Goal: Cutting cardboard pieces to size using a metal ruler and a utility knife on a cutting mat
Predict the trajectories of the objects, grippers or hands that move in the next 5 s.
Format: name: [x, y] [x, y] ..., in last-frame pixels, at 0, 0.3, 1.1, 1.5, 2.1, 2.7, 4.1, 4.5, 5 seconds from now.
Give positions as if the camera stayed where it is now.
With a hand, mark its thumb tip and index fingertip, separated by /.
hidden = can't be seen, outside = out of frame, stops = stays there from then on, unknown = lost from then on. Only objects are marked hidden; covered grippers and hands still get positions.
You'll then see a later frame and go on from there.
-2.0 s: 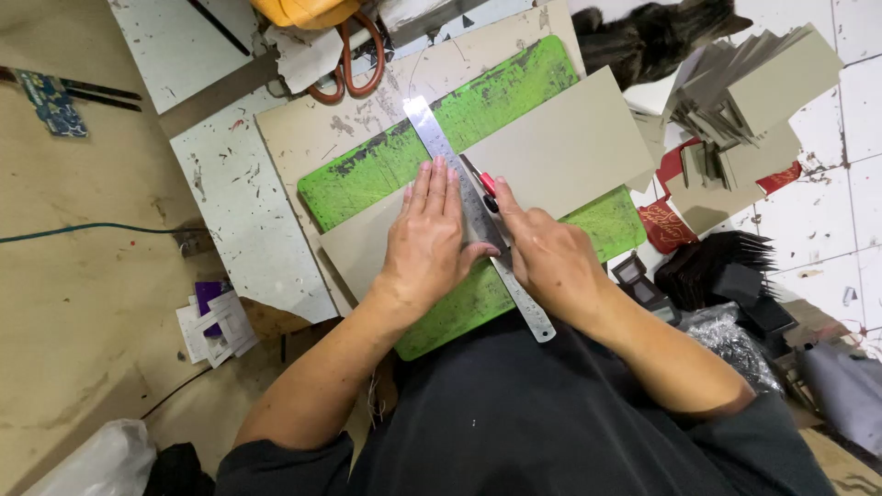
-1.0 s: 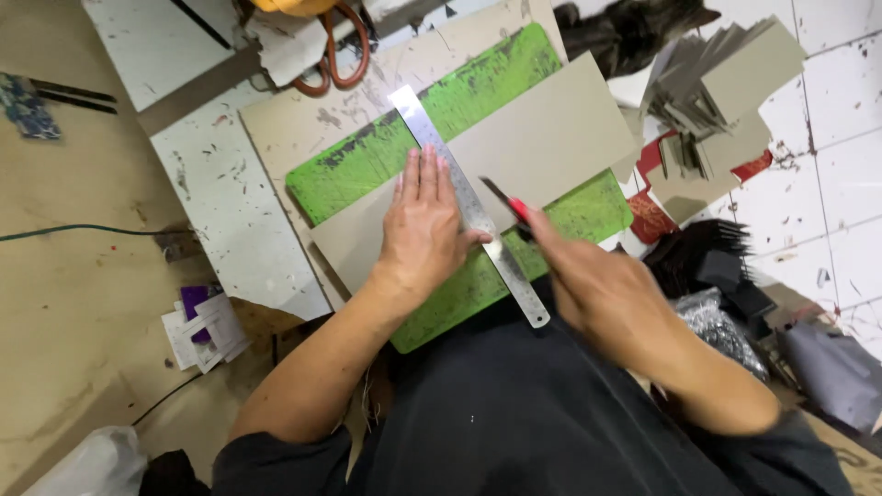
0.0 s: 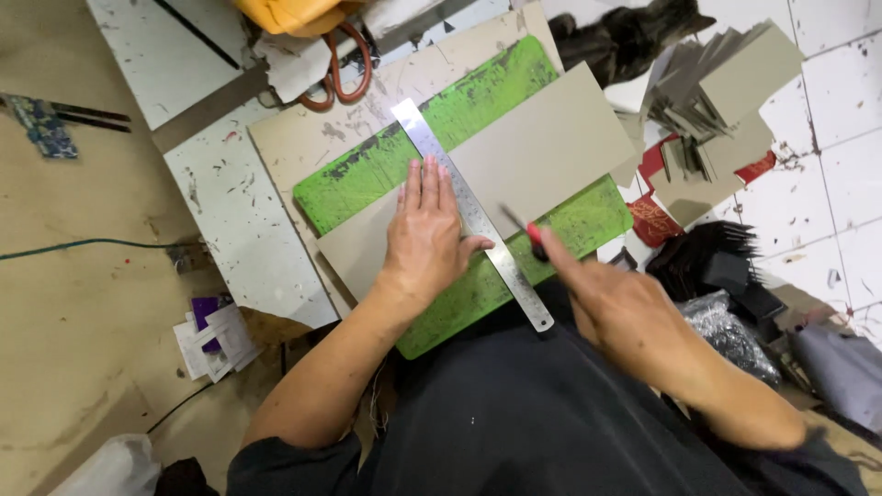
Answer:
red utility knife: [535, 236] [465, 163] [483, 171] [516, 250] [468, 163] [538, 276] [467, 180] [533, 264] [466, 168]
right hand: [580, 300]/[547, 235] [495, 207]/[468, 168] [512, 223]/[488, 173] [548, 307]/[521, 252] [496, 209]/[472, 164] [580, 331]/[546, 278] [476, 245]/[473, 181] [562, 295]/[531, 243] [494, 213]/[470, 167]

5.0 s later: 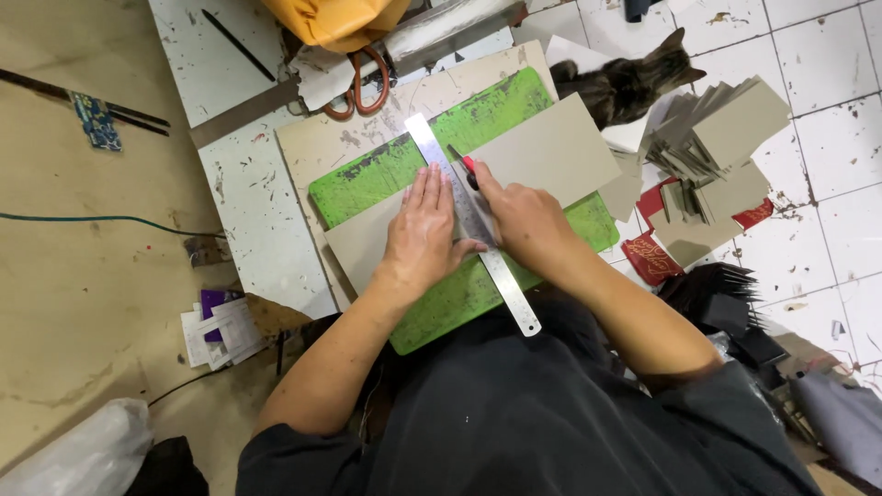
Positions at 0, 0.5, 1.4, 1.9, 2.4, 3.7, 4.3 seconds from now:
metal ruler: [473, 225] [473, 225] [530, 145] stops
red utility knife: [470, 167] [507, 238] [630, 60] [657, 37] [512, 222] [539, 187] [539, 187]
grey cardboard piece: [547, 156] [547, 156] [539, 145] [541, 119] [424, 232] [444, 259] [438, 255]
grey cardboard piece: [391, 233] [392, 237] [398, 242] [400, 242] [345, 256] [441, 265] [435, 262]
left hand: [482, 252]/[448, 178] [485, 253]/[446, 180] [463, 230]/[421, 182] [442, 224]/[420, 185] [369, 253]/[315, 241] [378, 294]/[353, 265] [372, 293]/[350, 268]
right hand: [494, 210]/[474, 168] [539, 283]/[511, 239] [596, 97]/[613, 87] [608, 70]/[626, 57] [487, 264]/[516, 239] [503, 248]/[499, 208] [500, 238]/[495, 199]

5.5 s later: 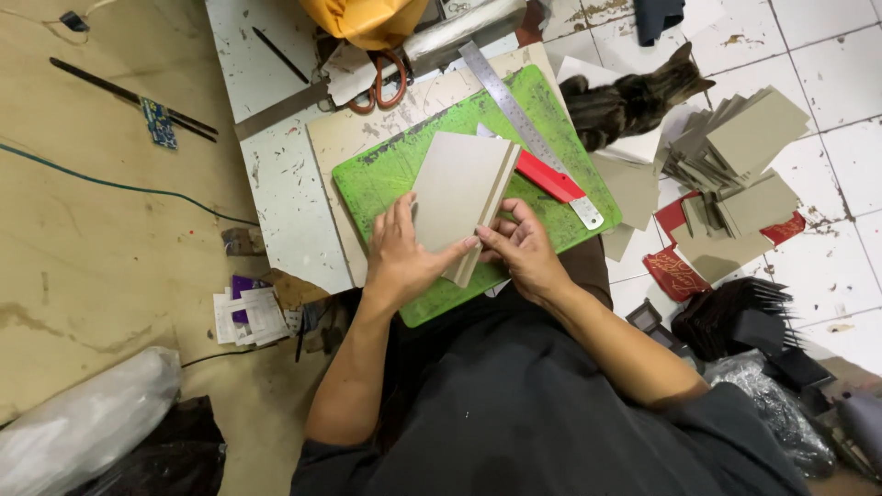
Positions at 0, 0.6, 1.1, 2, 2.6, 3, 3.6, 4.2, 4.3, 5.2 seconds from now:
grey cardboard piece: [466, 203] [470, 208] [477, 210] [673, 275] [755, 204] stops
grey cardboard piece: [455, 197] [451, 196] [453, 195] [471, 189] [481, 183] [440, 203] [395, 265] [457, 167] [440, 172] [366, 255]
long grey cardboard strip: hidden hidden hidden [594, 182] [594, 182] [594, 182] [595, 176] [789, 123] [788, 97] [441, 186]
left hand: [473, 247]/[411, 195] [465, 246]/[415, 203] [467, 248]/[415, 199] [483, 246]/[446, 193] [500, 233]/[461, 186] [463, 255]/[424, 197] [366, 266]/[373, 259] [481, 219]/[424, 164] [471, 221]/[406, 170] [348, 248]/[295, 229]
right hand: [481, 228]/[486, 206] [473, 223]/[479, 200] [471, 227]/[479, 204] [730, 288]/[735, 279] [700, 256]/[694, 268] [598, 230]/[594, 234] [610, 201]/[605, 208] [810, 167]/[824, 161] [839, 144]/[847, 137] [524, 202]/[543, 171]

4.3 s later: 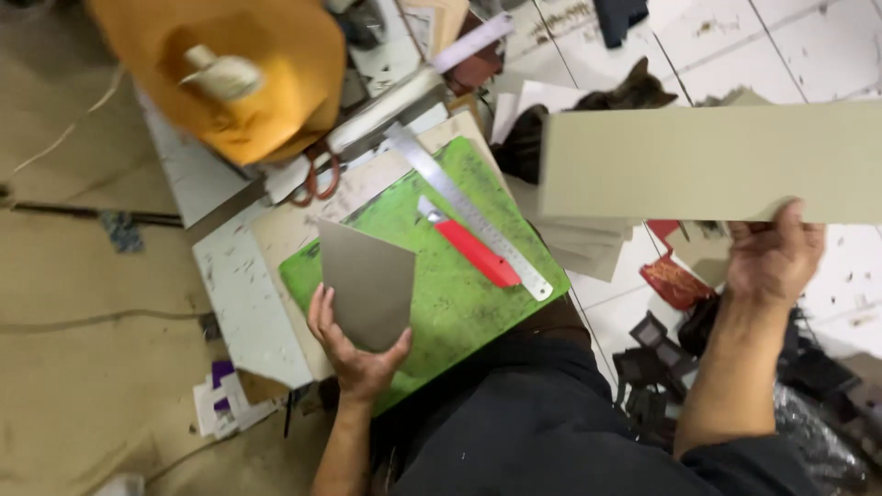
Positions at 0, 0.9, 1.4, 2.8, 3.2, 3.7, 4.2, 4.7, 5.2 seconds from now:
metal ruler: [469, 212] [469, 212] [442, 195] [285, 232] [303, 222] stops
red utility knife: [471, 247] [471, 247] [474, 224] [314, 223] [323, 218] stops
grey cardboard piece: [367, 285] [321, 353] [302, 372] [308, 357] [365, 331] [376, 337] [399, 324] hidden hidden
long grey cardboard strip: [724, 163] [384, 280] [365, 290] [365, 289] [398, 293] [432, 287] [447, 274] [434, 287] [427, 289]
left hand: [406, 327]/[328, 293] [300, 353]/[249, 335] [277, 365]/[252, 358] [278, 363]/[252, 349] [357, 346]/[349, 336] [361, 362]/[341, 347] [352, 360]/[330, 344] [325, 352]/[292, 340] [322, 349]/[292, 336]
right hand: [792, 200]/[802, 189] [471, 285]/[485, 254] [469, 246]/[463, 206] [330, 233]/[330, 205] [400, 333]/[369, 299] [419, 325]/[393, 315] [488, 263]/[500, 211] [514, 247]/[533, 214] [567, 226]/[589, 179]

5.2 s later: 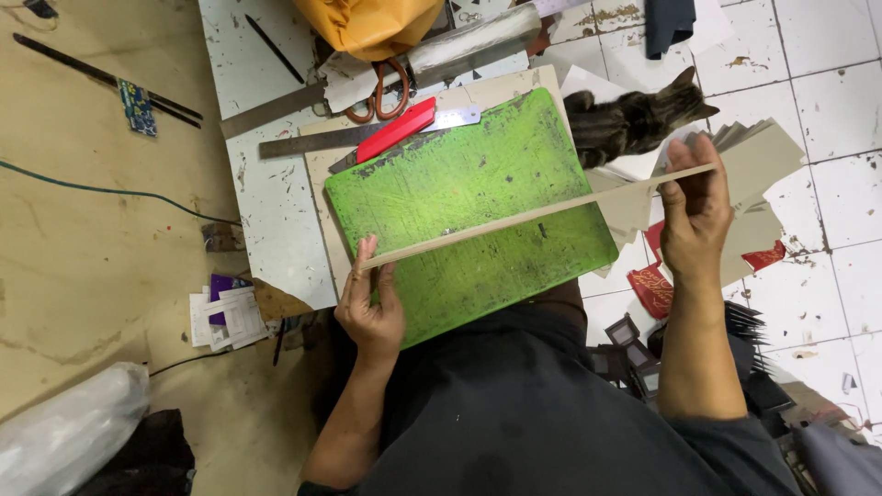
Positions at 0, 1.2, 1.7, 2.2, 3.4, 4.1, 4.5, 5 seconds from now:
long grey cardboard strip: [540, 212] [482, 207] [484, 201] [483, 196] [483, 202] [491, 197] stops
left hand: [388, 264]/[364, 243] [364, 251]/[361, 256] [359, 253]/[349, 247] [352, 271]/[341, 251] [358, 269]/[348, 257] [438, 202]/[428, 177] [441, 202]/[432, 186] [443, 204]/[437, 194]
right hand: [670, 182]/[702, 140] [589, 136]/[592, 125] [597, 134]/[604, 120] [593, 153]/[622, 128] [593, 160]/[608, 137] [459, 263]/[449, 249] stops

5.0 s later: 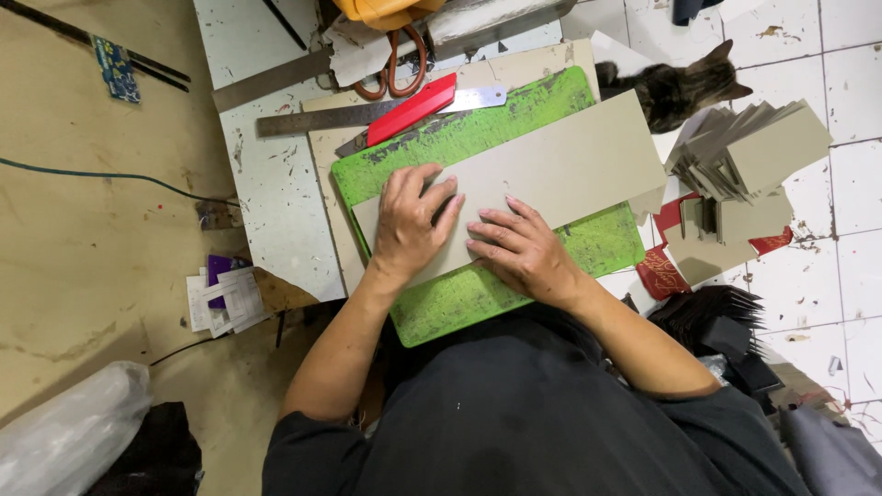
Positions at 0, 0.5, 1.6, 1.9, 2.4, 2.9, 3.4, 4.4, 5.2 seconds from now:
metal ruler: [379, 113] [379, 113] [379, 113] [379, 113] [379, 113] [384, 108] [386, 109] [523, 195] [516, 197]
red utility knife: [407, 113] [407, 113] [384, 126] [402, 116] [421, 93] [424, 94] [419, 106] [551, 284] [546, 286]
left hand: [460, 196]/[454, 185] [459, 199]/[455, 190] [359, 267]/[344, 243] [359, 268]/[348, 243] [360, 270]/[348, 243] [358, 270]/[347, 242] [357, 271]/[349, 243] [362, 270]/[350, 243] [366, 272]/[353, 243]
right hand: [474, 258]/[469, 247] [472, 260]/[469, 246] [390, 120]/[405, 106] [394, 155]/[410, 99] [427, 128]/[437, 87] [450, 111]/[440, 93] [434, 90]/[444, 89] [546, 287]/[546, 274] [541, 288]/[539, 281]

